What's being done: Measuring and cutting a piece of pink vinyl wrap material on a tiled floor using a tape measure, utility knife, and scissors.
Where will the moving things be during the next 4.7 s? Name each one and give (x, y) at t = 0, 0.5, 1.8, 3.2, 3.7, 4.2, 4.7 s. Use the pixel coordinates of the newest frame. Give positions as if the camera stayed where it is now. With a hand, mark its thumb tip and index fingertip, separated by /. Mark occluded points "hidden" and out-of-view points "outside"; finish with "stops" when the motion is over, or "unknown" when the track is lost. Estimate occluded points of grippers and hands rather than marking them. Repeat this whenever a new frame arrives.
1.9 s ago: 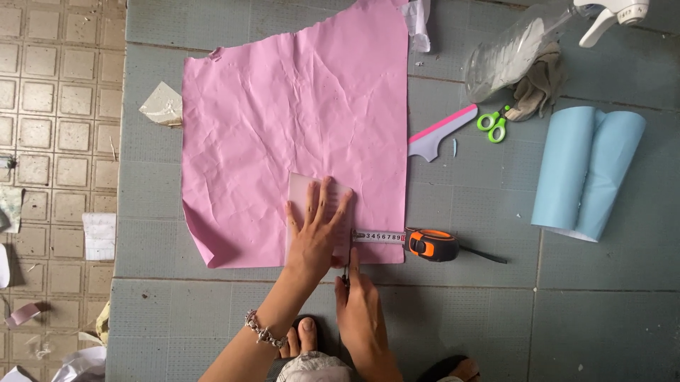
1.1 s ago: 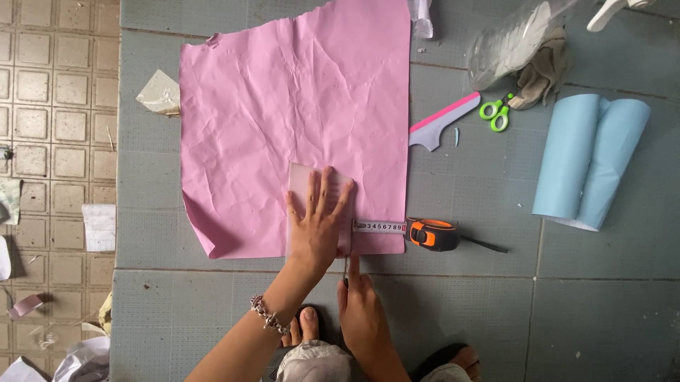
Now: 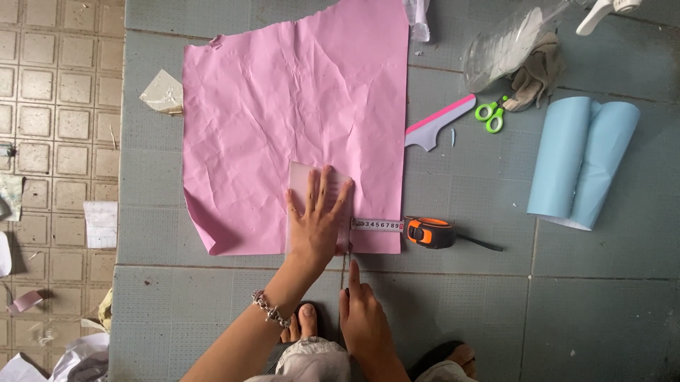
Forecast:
pink vinyl sheet: (299, 133) (299, 133) (299, 133) (299, 133) (299, 140) (343, 135) (349, 149)
orange and black tape measure: (429, 232) (429, 232) (429, 232) (400, 235) (368, 236) (418, 236) (465, 235)
silver and black utility knife: (347, 289) (350, 307) (398, 281) (443, 237) (403, 243) (460, 238) (505, 238)
white slotted plastic scraper: (319, 204) (319, 204) (319, 204) (288, 224) stops
small crumpled pink vinyl scrap: hidden (351, 270) (399, 274) (333, 142) stops
left hand: (336, 251)/(349, 179) (332, 245)/(351, 180) (362, 243)/(362, 248) (276, 234)/(239, 195) (254, 230)/(191, 216) (299, 257)/(304, 249) (336, 255)/(313, 218)
right hand: (343, 295)/(355, 261) (346, 316)/(354, 283) (380, 278)/(383, 279) (400, 238)/(427, 232) (370, 236)/(389, 238) (428, 234)/(441, 230) (465, 239)/(490, 235)

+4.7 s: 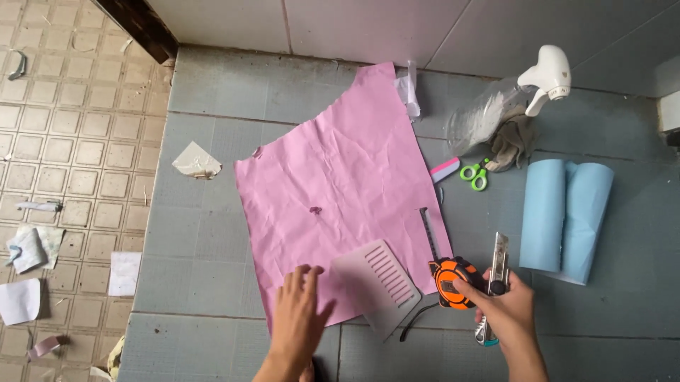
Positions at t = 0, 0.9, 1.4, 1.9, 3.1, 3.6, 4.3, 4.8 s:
pink vinyl sheet: (345, 202) (340, 202) (350, 194) (373, 188) (357, 197) (355, 198) (401, 199) (421, 208)
orange and black tape measure: (457, 283) (381, 329) (378, 335) (383, 336) (360, 348) (369, 346) (433, 371) outside
silver and black utility knife: (495, 286) (410, 341) (398, 347) (408, 342) (369, 352) (388, 351) outside outside
white slotted plastic scraper: (377, 286) (280, 267) (280, 258) (324, 264) (275, 262) (307, 294) stops
left hand: (335, 301)/(313, 264) (257, 254)/(246, 230) (311, 311)/(299, 250) (348, 317)/(351, 266) (287, 288)/(283, 257) (297, 314)/(281, 324) (369, 307)/(381, 282) (417, 360)/(436, 304)
right hand: (456, 287)/(481, 283) (374, 345)/(396, 342) (370, 350)/(400, 342) (378, 350)/(397, 343) (351, 356)/(371, 343) (366, 360)/(379, 346) (428, 364)/outside outside

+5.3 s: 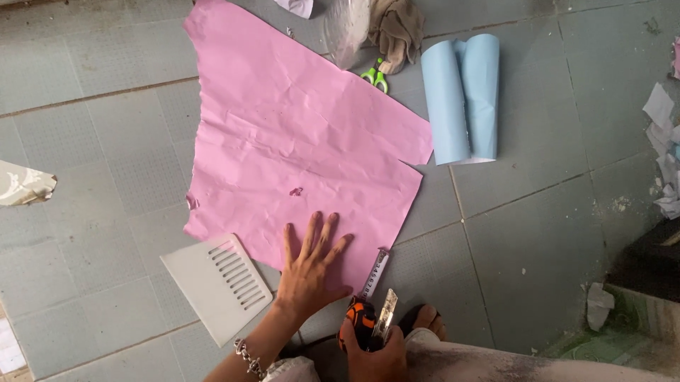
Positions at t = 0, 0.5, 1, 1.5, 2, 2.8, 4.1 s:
right hand: (344, 325)/(374, 335) (341, 330)/(371, 346) (344, 339)/(374, 354) (347, 331)/(375, 347) (345, 333)/(370, 347) (345, 333)/(373, 345) (345, 330)/(374, 341)

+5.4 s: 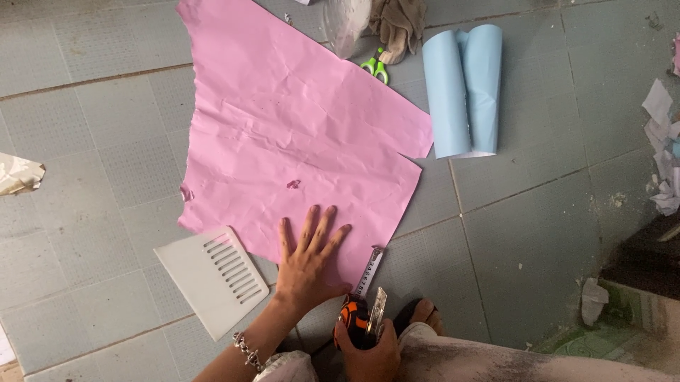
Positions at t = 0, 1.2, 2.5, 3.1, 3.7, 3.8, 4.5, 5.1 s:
silver and black utility knife: (374, 320) (376, 319) (289, 200) stops
green-handled scissors: (375, 67) (375, 67) (372, 52) (366, 57) (441, 184) (428, 227) (443, 247) (430, 264)
left hand: (352, 294)/(347, 222) (352, 292)/(349, 220) (196, 181)/(195, 175) (208, 232)/(209, 205) (337, 309)/(319, 291) (319, 296)/(304, 283) (345, 273)/(331, 278) (436, 264)/(429, 256)
right hand: (339, 326)/(368, 334) (339, 321)/(369, 330) (372, 64)/(377, 71) (369, 60)/(379, 49) (455, 200)/(436, 175) (435, 234)/(422, 214) (444, 260)/(435, 243) (426, 273)/(418, 250)

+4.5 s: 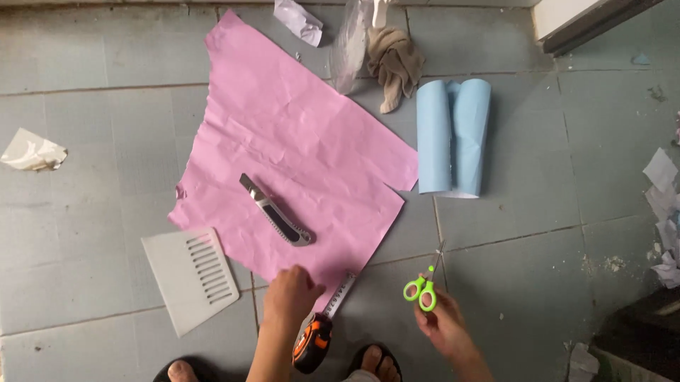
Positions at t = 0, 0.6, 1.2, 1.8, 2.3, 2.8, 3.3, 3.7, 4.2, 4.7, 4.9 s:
green-handled scissors: (425, 284) (403, 296) (396, 274) (391, 305) (389, 305) (392, 304) (388, 299) stops
left hand: (322, 294)/(308, 297) (408, 297)/(404, 289) (329, 293)/(318, 290) (333, 293)/(327, 287) (332, 289)/(331, 283) (349, 288)/(334, 278) (342, 291)/(328, 276) (341, 286)/(333, 278) (340, 281)/(336, 274) stops
right hand: (426, 298)/(420, 280) (403, 308)/(400, 283) (392, 292)/(389, 269) (390, 314)/(384, 315) (390, 314)/(382, 306) (392, 314)/(388, 312) (388, 310)/(384, 307) (388, 311)/(381, 306) (388, 310)/(381, 302) stops

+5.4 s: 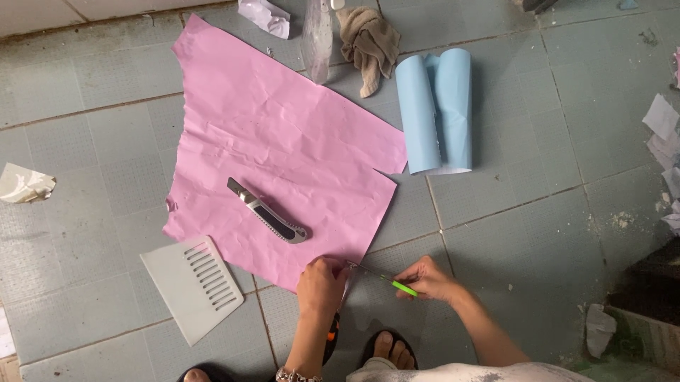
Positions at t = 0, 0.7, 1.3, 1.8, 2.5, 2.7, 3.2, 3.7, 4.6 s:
orange and black tape measure: (331, 335) (331, 335) (315, 350) (337, 347) (384, 339) (392, 279) (369, 285) (372, 286) (378, 297)
green-handled scissors: (397, 284) (404, 286) (388, 301) (381, 324) (420, 309) (420, 276) (390, 290) (391, 293) (398, 303)
left hand: (344, 274)/(343, 271) (347, 273)/(345, 270) (339, 288)/(333, 295) (366, 323)/(366, 319) (361, 230)/(400, 275) (317, 197)/(368, 210) (332, 139)/(336, 128) (270, 362)/(293, 337) (312, 325)/(337, 303)
right hand: (401, 293)/(392, 284) (405, 297)/(390, 289) (388, 318)/(371, 297) (366, 340)/(353, 319) (381, 294)/(360, 272) (401, 294)/(397, 253) (370, 300)/(383, 274) (371, 306)/(387, 282) (379, 317)/(392, 288)

